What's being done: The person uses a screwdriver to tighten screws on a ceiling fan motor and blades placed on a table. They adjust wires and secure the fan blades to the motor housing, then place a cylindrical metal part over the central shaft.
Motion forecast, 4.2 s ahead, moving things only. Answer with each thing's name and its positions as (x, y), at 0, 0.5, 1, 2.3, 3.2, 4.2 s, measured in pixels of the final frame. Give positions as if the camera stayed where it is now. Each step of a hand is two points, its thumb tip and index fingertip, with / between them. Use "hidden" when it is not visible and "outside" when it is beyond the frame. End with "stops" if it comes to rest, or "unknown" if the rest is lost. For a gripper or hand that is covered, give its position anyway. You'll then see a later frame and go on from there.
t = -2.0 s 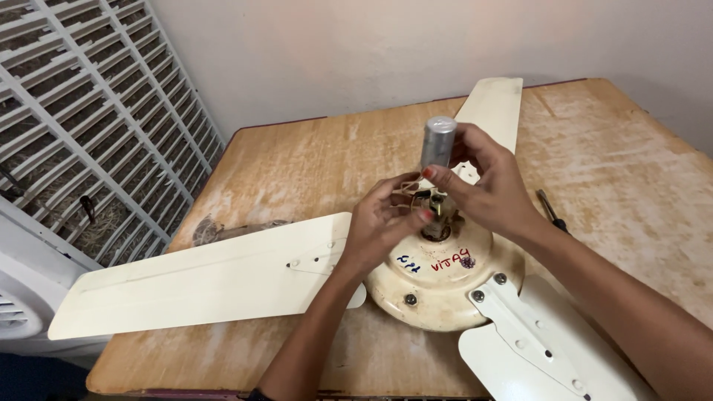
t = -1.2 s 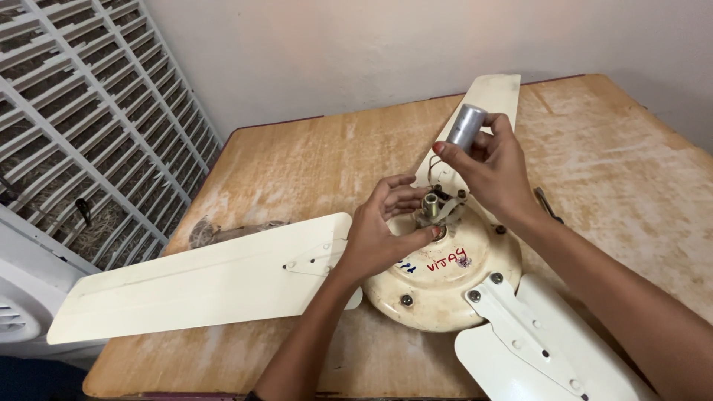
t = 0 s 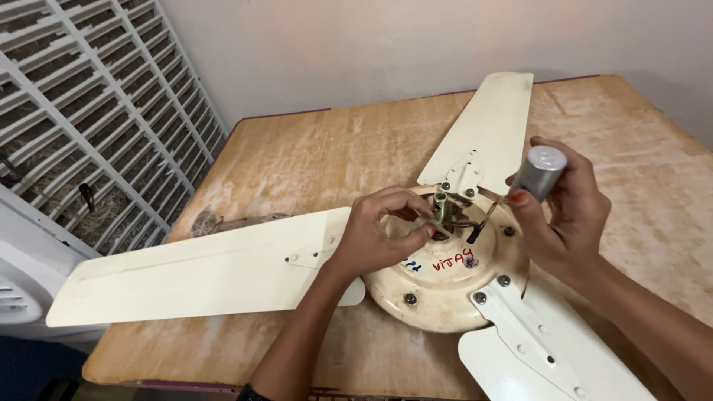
silver cylindrical capacitor: (537, 175) (464, 311) (525, 186) (520, 173) (438, 257) (434, 254)
left hand: (429, 231)/(429, 217) (414, 222)/(426, 213) (402, 235)/(424, 218) (403, 244)/(423, 208) (430, 266)/(407, 215) (418, 246)/(424, 237)
right hand: (516, 191)/(538, 147) (462, 302)/(451, 272) (491, 218)/(531, 165) (505, 201)/(505, 144) (468, 246)/(465, 225) (454, 276)/(452, 234)

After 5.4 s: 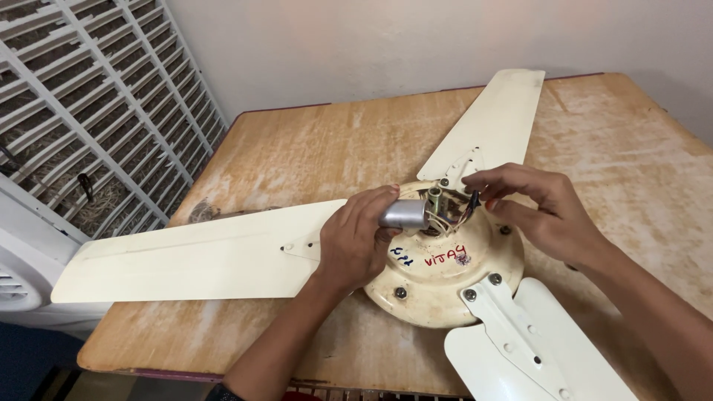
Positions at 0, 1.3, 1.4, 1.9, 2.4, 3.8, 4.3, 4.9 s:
silver cylindrical capacitor: (401, 214) (396, 210) (399, 210) (424, 236) (452, 227) (456, 237) stops
left hand: (401, 222)/(393, 191) (400, 221)/(389, 188) (399, 223)/(390, 189) (402, 232)/(414, 215) (425, 253)/(410, 200) (424, 248)/(424, 214) stops
right hand: (496, 209)/(470, 184) (492, 198)/(472, 199) (501, 184)/(477, 184) (445, 274)/(454, 229) (461, 238)/(471, 209) (462, 255)/(461, 229) stops

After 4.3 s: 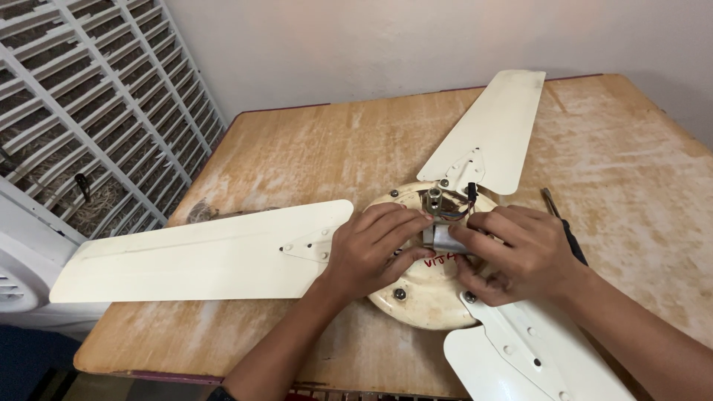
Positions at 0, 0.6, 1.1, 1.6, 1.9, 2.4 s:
right hand: (462, 257)/(458, 233) (462, 261)/(457, 234) (460, 255)/(445, 233) (460, 262)/(457, 241) (465, 256)/(466, 240) (466, 257)/(472, 233)

